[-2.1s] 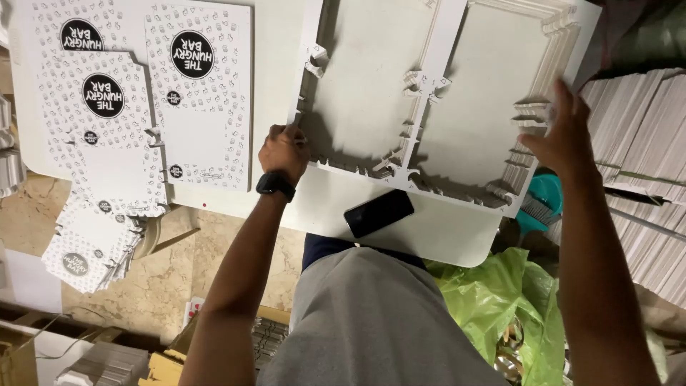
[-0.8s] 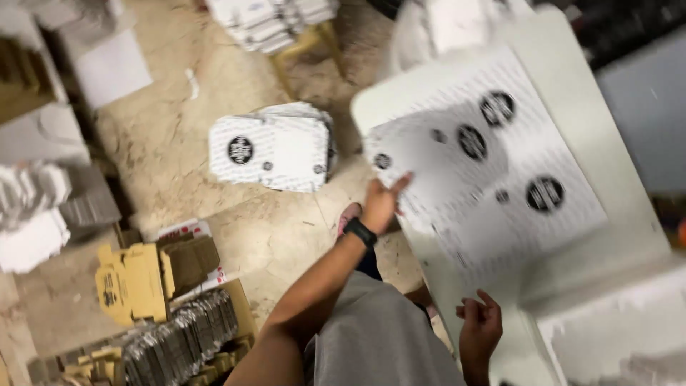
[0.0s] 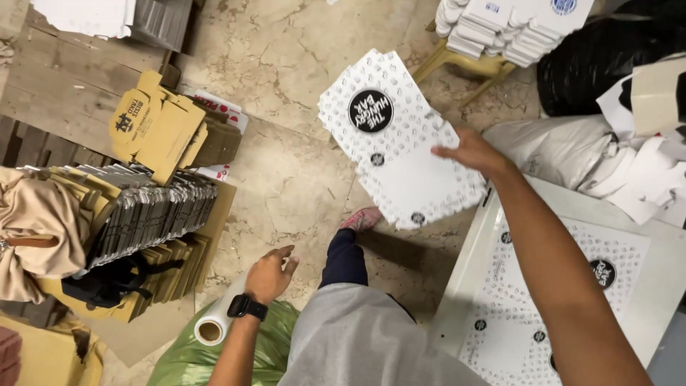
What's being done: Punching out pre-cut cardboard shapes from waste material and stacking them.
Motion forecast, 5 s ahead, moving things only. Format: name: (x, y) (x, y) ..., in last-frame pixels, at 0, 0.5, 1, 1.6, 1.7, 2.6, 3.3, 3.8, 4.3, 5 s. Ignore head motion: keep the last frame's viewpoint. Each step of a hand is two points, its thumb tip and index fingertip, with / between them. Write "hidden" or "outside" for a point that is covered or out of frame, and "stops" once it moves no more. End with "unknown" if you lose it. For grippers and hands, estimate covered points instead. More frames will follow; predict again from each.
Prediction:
printed pre-cut cardboard sheets: (547, 295) (539, 291) (516, 283) (531, 290) (531, 294) (530, 286) (533, 293) (534, 293) (520, 287) (527, 284)
printed die-cut box blanks: (405, 145) (389, 120) stops
left hand: (295, 259)/(292, 249) (456, 225)/(461, 216) (469, 203)/(493, 180) (458, 320)/(440, 297) (460, 325)/(437, 299) (456, 312)/(447, 299) (443, 298)/(433, 289) (458, 323)/(440, 312) (438, 312)/(416, 298) (459, 317)/(436, 298)
right hand: (428, 149)/(431, 136) (480, 324)/(495, 322) (431, 355)/(432, 357) outside outside outside (450, 375)/(451, 374) (459, 342)/(447, 346) (464, 335)/(459, 347) (470, 329)/(461, 346)

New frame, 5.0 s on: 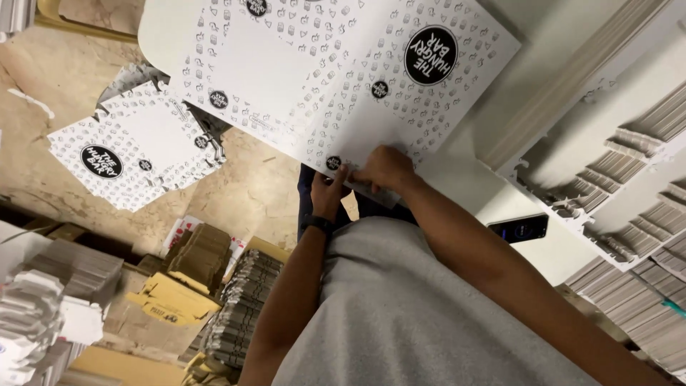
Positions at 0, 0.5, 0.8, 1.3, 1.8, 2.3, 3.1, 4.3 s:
printed pre-cut cardboard sheets: (327, 59) (329, 63) (327, 62) (327, 64) (340, 55) (350, 48) (357, 39) (368, 35)
left hand: (346, 163)/(334, 165) (349, 167)/(338, 171) (346, 165)/(337, 169) (346, 170)/(335, 175) (346, 166)/(333, 177) (390, 94)/(385, 80) (484, 72)/outside (445, 133)/(450, 66)
right hand: (344, 176)/(368, 185) (347, 177)/(366, 183) (347, 175)/(366, 181) (344, 176)/(364, 182) (386, 129)/(391, 130) (465, 71)/(471, 84) (482, 79)/(485, 81) (482, 77)/(472, 107)

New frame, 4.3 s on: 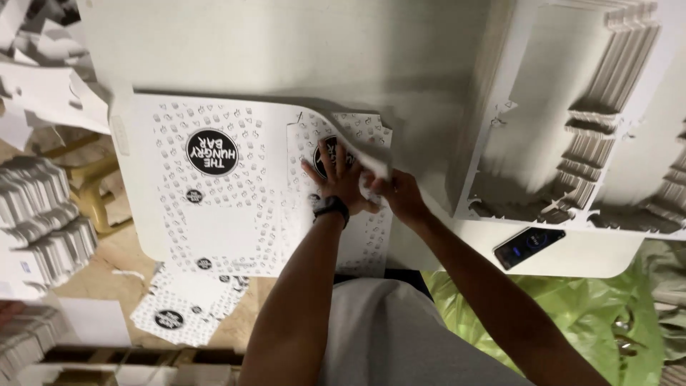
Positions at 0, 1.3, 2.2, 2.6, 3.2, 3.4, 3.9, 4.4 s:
printed pre-cut cardboard sheets: (266, 184) (264, 180) (269, 186) (269, 188) (239, 197) (252, 184) (252, 193) (233, 201)
left hand: (380, 207)/(358, 150) (375, 221)/(365, 149) (364, 211)/(355, 154) (300, 132)/(285, 81) (277, 166)/(274, 174) (282, 151)/(276, 144) (242, 206)/(238, 214) (222, 216)/(220, 220)
right hand: (367, 172)/(379, 190) (389, 165)/(385, 194) (395, 169)/(380, 172) (387, 188)/(387, 199) (297, 164)/(302, 186) (292, 184)/(305, 203) (283, 193)/(304, 209) (284, 191)/(300, 201)

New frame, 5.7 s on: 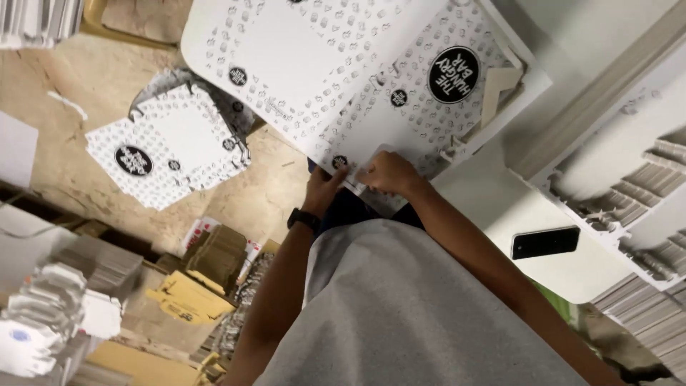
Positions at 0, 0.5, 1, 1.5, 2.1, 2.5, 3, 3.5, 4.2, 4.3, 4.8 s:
left hand: (345, 160)/(334, 156) (346, 160)/(338, 165) (350, 164)/(343, 173) (349, 164)/(340, 169) (332, 145)/(324, 151) (333, 150)/(325, 159) (352, 163)/(339, 169) (359, 168)/(347, 171) (356, 174)/(345, 186) (345, 163)/(334, 173) (327, 154)/(312, 152)
right hand: (358, 174)/(372, 187) (349, 174)/(369, 180) (349, 175)/(367, 180) (344, 174)/(365, 179) (341, 165)/(362, 179) (329, 157)/(352, 166) (353, 173)/(362, 174) (369, 183)/(383, 187) (362, 180)/(378, 186) (360, 166)/(370, 180) (315, 143)/(338, 161)

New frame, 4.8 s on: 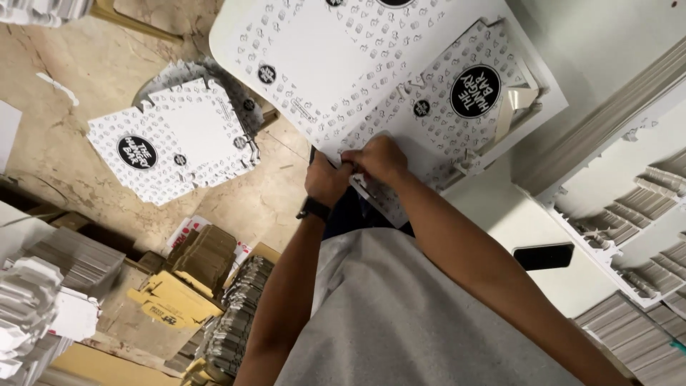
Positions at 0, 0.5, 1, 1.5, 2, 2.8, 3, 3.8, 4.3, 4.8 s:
printed pre-cut cardboard sheets: (375, 70) (378, 62) (388, 68) (391, 76) (385, 67) (380, 65) (385, 59) (415, 64) (429, 80) (419, 72)
left hand: (346, 163)/(330, 160) (342, 154)/(322, 152) (334, 118)/(326, 116) (323, 147)/(314, 143) (332, 129)/(322, 149) (325, 125)/(325, 148) (313, 120)/(302, 141) (386, 213)/(440, 162) (393, 216)/(443, 162) (395, 215)/(441, 162)
right hand: (339, 151)/(360, 171) (340, 149)/(358, 169) (352, 136)/(367, 161) (359, 147)/(364, 162) (348, 152)/(368, 167) (349, 156)/(361, 165) (369, 164)/(375, 180) (404, 218)/(370, 211) (399, 213)/(372, 220) (396, 209)/(372, 215)

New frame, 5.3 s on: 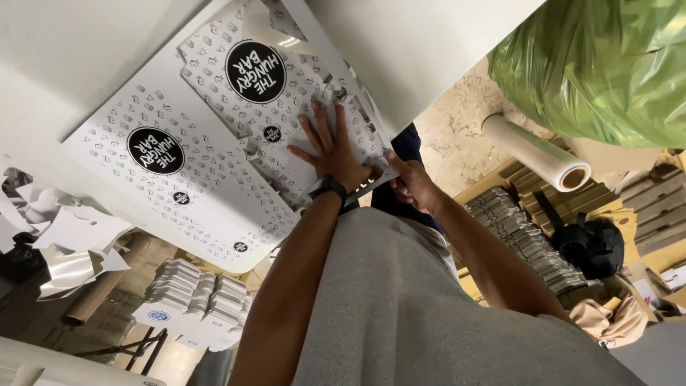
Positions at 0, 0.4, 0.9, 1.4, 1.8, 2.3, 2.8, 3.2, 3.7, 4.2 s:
left hand: (378, 167)/(335, 103) (380, 153)/(331, 100) (380, 149)/(315, 95) (382, 148)/(315, 97) (385, 151)/(316, 96) (362, 141)/(317, 99) (379, 163)/(329, 99) (376, 165)/(336, 103) (354, 161)/(337, 104) (356, 165)/(339, 106)
right hand: (390, 150)/(393, 184) (380, 170)/(388, 176) (375, 165)/(397, 179) (376, 168)/(394, 177) (378, 138)/(388, 125) (384, 149)/(388, 143) (394, 147)/(397, 159) (390, 148)/(388, 174) (378, 157)/(394, 177) (376, 161)/(401, 182)

